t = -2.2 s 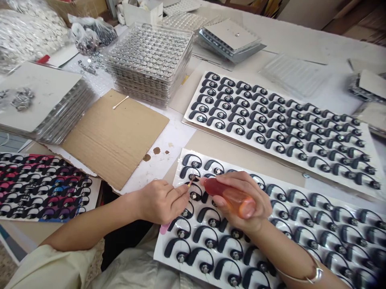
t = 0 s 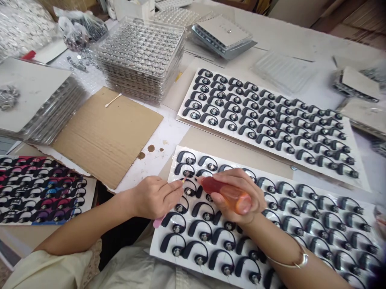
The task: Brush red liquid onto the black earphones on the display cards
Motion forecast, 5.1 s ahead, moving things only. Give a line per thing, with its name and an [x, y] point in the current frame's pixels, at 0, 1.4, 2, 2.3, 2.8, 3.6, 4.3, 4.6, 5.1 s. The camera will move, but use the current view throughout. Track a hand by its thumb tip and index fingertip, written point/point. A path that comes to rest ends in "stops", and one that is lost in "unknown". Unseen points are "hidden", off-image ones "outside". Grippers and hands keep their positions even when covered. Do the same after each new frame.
red liquid squeeze bottle: [226, 193] [226, 194] [225, 194] [224, 195] [220, 196] [217, 201] [262, 176] [238, 211] [222, 213]
thin pink brush: [169, 204] [169, 201] [168, 201] [162, 199] [161, 195] [160, 194] [172, 241] [175, 234] [176, 233]
left hand: [179, 196]/[183, 190] [178, 193]/[183, 190] [179, 192]/[182, 190] [174, 188]/[181, 187] [173, 183]/[178, 181] [172, 182]/[178, 180] [177, 222]/[186, 220] [180, 220]/[186, 214] [183, 229]/[185, 214]
right hand: [211, 190]/[215, 179] [212, 190]/[214, 180] [210, 192]/[213, 180] [209, 193]/[211, 181] [207, 195]/[209, 181] [200, 202]/[204, 183] [249, 168]/[242, 159] [217, 209]/[224, 194] [205, 207]/[215, 197]

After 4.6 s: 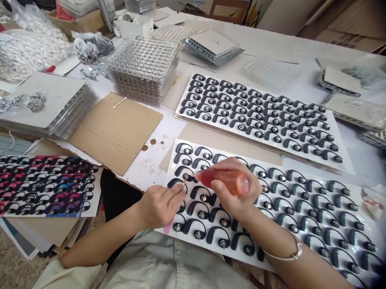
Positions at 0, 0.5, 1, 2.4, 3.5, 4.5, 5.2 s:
red liquid squeeze bottle: [224, 180] [213, 185] [209, 189] [218, 191] [213, 191] [218, 190] [217, 193]
right hand: [208, 180]/[214, 169] [200, 184]/[207, 171] [196, 187]/[201, 175] [205, 189]/[209, 178] [200, 189]/[205, 177] [204, 186]/[209, 179] [204, 189]/[208, 181]

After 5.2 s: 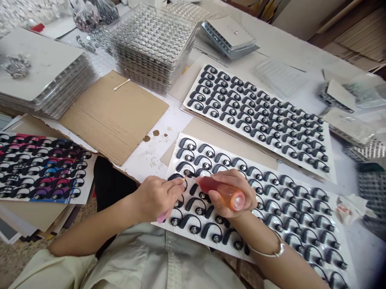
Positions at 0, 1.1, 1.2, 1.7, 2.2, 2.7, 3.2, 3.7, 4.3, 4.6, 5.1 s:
red liquid squeeze bottle: [222, 193] [220, 193] [220, 193] [214, 198] [208, 202] [242, 150] [218, 208] [207, 206] [206, 210] [204, 212] [208, 211]
thin pink brush: [172, 201] [161, 184] [161, 184] [160, 184] [161, 184] [156, 223] [161, 221] [165, 222] stops
left hand: [175, 190]/[184, 188] [171, 179]/[175, 174] [170, 179]/[174, 174] [171, 179]/[175, 174] [171, 179]/[175, 174] [166, 213]/[175, 210] [169, 212]/[174, 206] [171, 216]/[175, 205] stops
right hand: [208, 188]/[214, 180] [207, 191]/[213, 179] [206, 191]/[213, 180] [202, 196]/[207, 183] [190, 205]/[201, 188] [259, 131]/[247, 144] [205, 202]/[213, 190] [193, 202]/[200, 191] [192, 205]/[200, 194] [190, 207]/[198, 196] [194, 205]/[201, 196]

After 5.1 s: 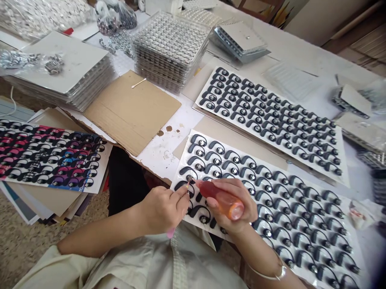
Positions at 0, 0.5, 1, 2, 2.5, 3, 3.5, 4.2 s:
thin pink brush: [179, 210] [179, 210] [179, 209] [180, 210] [179, 209] [177, 207] [174, 205] [171, 200]
left hand: [187, 203]/[187, 196] [187, 203]/[187, 196] [186, 203]/[187, 195] [186, 203]/[188, 195] [185, 203]/[187, 195] [183, 199]/[187, 195] [182, 198]/[187, 195] [178, 193]/[185, 194]
right hand: [207, 194]/[215, 184] [204, 196]/[215, 184] [212, 195]/[226, 185] [206, 195]/[214, 186] [209, 197]/[217, 187] [210, 196]/[218, 188] stops

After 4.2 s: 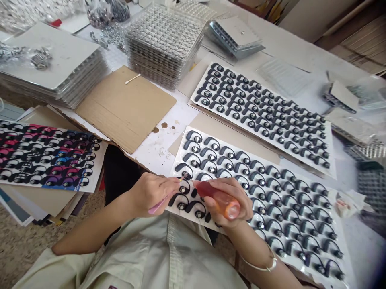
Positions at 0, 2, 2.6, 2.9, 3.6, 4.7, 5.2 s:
red liquid squeeze bottle: [218, 198] [199, 208] [286, 172] [311, 177] [331, 188] [232, 191] [226, 188]
thin pink brush: [166, 197] [163, 172] [145, 185] [150, 201] [168, 178] [188, 203] [188, 202]
white card of black earphones: [255, 201] [255, 201] [255, 201] [261, 203] [280, 191] [270, 185] [270, 185]
left hand: [174, 190]/[180, 190] [177, 176]/[179, 176] [160, 181]/[162, 178] [165, 203]/[162, 203] [183, 180]/[180, 179] [191, 189]/[197, 188] [190, 189]/[196, 189]
right hand: [204, 193]/[213, 185] [185, 207]/[193, 196] [315, 165]/[286, 166] [346, 168]/[311, 168] [367, 170]/[335, 186] [221, 186]/[230, 178] [213, 183]/[227, 176]

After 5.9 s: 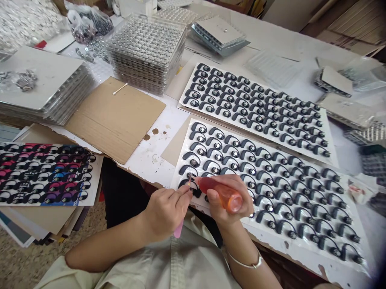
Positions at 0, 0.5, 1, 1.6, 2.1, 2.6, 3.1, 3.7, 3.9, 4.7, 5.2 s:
red liquid squeeze bottle: [220, 193] [221, 193] [225, 194] [228, 199] [225, 196] stops
thin pink brush: [183, 210] [183, 209] [183, 210] [182, 209] [181, 209] [181, 209] [181, 208] [178, 204] [177, 201] [170, 191] [168, 187]
left hand: [183, 195]/[191, 194] [182, 195]/[191, 195] [182, 195]/[191, 194] [185, 195]/[189, 192] [185, 199]/[190, 192] [184, 198]/[190, 192] [184, 198]/[189, 192] [182, 194]/[190, 192] [182, 192]/[190, 191] [180, 188]/[187, 185] [179, 185]/[183, 182]
right hand: [206, 188]/[222, 180] [207, 186]/[225, 181] [211, 186]/[226, 181] [214, 194]/[229, 186] [211, 192]/[226, 183] [212, 191]/[230, 185] [211, 191]/[230, 185] [213, 193]/[226, 187] [212, 193]/[228, 187] [212, 191]/[223, 186] [211, 193]/[224, 186]

